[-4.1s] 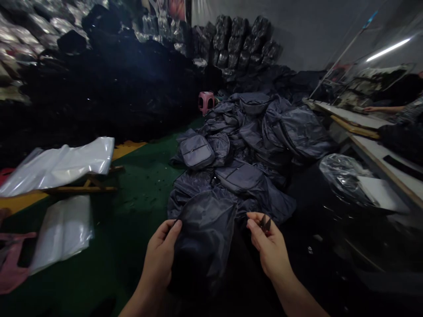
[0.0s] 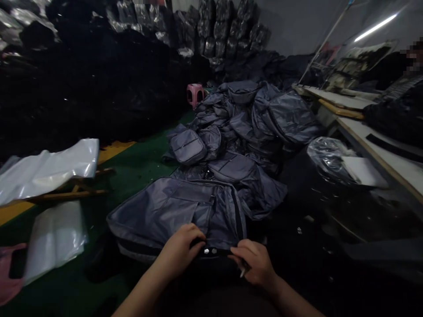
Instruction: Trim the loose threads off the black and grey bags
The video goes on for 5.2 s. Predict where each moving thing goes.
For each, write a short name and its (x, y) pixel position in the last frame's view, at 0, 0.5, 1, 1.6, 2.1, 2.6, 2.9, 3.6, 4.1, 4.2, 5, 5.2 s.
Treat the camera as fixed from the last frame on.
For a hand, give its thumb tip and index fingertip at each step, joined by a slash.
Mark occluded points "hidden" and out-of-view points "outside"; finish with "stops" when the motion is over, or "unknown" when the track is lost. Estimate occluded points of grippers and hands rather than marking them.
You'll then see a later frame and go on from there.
black and grey bag: (178, 220) (178, 222) (175, 219) (174, 220) (172, 223) (169, 223) (169, 221) (169, 221) (168, 218) (169, 220) (177, 220) (180, 220)
red thread snips: (243, 267) (252, 233) (252, 219) (255, 218) (257, 217) (252, 211) (249, 207) (259, 198) hidden hidden hidden hidden
left hand: (204, 245)/(207, 242) (202, 256)/(202, 256) (198, 256)/(196, 256) (197, 255)/(194, 256) (198, 255)/(194, 255) (195, 260)/(193, 261) (196, 263)/(195, 263) (194, 266)/(192, 265) (197, 238)/(194, 240) (196, 239)/(194, 240) (152, 243)/(152, 231) (134, 232)/(127, 219)
right hand: (234, 258)/(232, 253) (244, 233)/(242, 223) (241, 219)/(240, 225) (277, 229)/(276, 232) (250, 216)/(248, 214) (258, 216)/(258, 219) (241, 208)/(244, 208) (250, 196)/(251, 200) (217, 237)/(211, 221) (210, 240)/(207, 232) (209, 247)/(213, 249) (206, 248)/(210, 250)

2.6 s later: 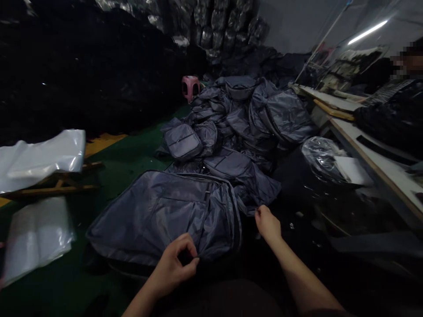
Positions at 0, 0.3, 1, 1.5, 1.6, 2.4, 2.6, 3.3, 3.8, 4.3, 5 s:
black and grey bag: (167, 222) (167, 220) (167, 220) (167, 218) (167, 219) (175, 219) (178, 219) (176, 218) (174, 217) (169, 231) (162, 223)
red thread snips: (250, 209) (247, 205) (257, 196) hidden hidden hidden hidden hidden hidden hidden (251, 214)
left hand: (195, 259)/(192, 261) (196, 262)/(194, 262) (194, 265)/(192, 264) (197, 238)/(194, 240) (196, 238)/(194, 240) (149, 243)/(148, 231) (128, 232)/(120, 218) (204, 247)/(206, 246) (213, 246)/(212, 247) (215, 280)/(216, 279) (236, 201)/(227, 216)
right hand: (255, 213)/(255, 216) (239, 205)/(243, 205) (248, 194)/(249, 197) (218, 235)/(212, 219) (211, 239)/(207, 231) (210, 246)/(214, 248) (207, 247)/(211, 250) (233, 247)/(231, 235) (239, 238)/(239, 223) (240, 198)/(237, 193) (240, 214)/(240, 216)

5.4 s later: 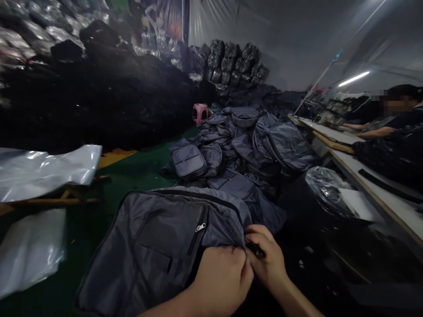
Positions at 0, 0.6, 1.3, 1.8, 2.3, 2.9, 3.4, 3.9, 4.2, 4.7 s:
black and grey bag: (165, 251) (156, 264) (163, 260) (166, 260) (164, 258) (164, 259) (170, 262) (159, 261) stops
red thread snips: (256, 250) (258, 238) hidden hidden hidden hidden hidden hidden hidden hidden
left hand: (244, 261)/(242, 270) (245, 288)/(242, 299) (199, 259)/(198, 247) (182, 236)/(186, 231) (202, 229)/(204, 225) (197, 225)/(200, 226) (145, 213)/(136, 203) (208, 232)/(213, 226) (206, 234)/(212, 231) (206, 232)/(200, 237)
right hand: (245, 246)/(244, 245) (245, 229)/(237, 223) (232, 214)/(223, 208) (229, 214)/(220, 209) (226, 216)/(218, 210) (226, 216)/(219, 212) (227, 216)/(219, 211) (225, 217)/(217, 213) stops

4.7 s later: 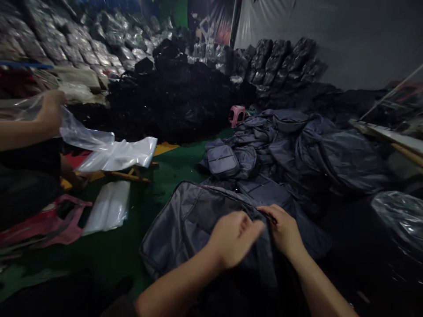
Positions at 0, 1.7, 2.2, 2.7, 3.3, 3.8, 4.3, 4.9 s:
black and grey bag: (205, 238) (221, 239) (241, 240) (235, 246) (231, 242) (221, 243) stops
red thread snips: hidden hidden (303, 234) (298, 238) (285, 239) (297, 255) (311, 274) (306, 257)
left hand: (256, 225)/(247, 228) (184, 181)/(185, 181) (202, 177)/(207, 177) (237, 194)/(239, 202) (285, 236)/(271, 227) (281, 279)/(283, 271) (282, 274)/(281, 277) (274, 268)/(281, 260)

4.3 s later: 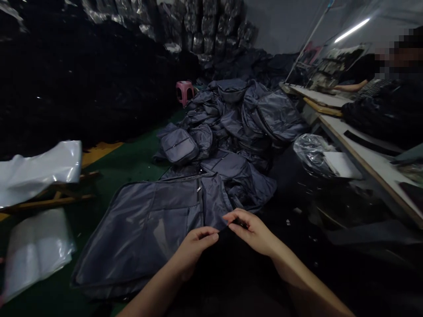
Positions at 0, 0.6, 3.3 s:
red thread snips: (241, 224) (237, 211) hidden
left hand: (220, 234)/(222, 236) (213, 233)/(220, 223) unknown
right hand: (232, 226)/(225, 219) (223, 218)/(227, 217) unknown

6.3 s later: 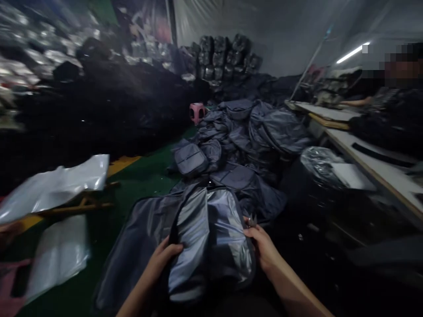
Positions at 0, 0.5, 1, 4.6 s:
black and grey bag: (182, 247) (183, 239) (184, 237) (221, 222)

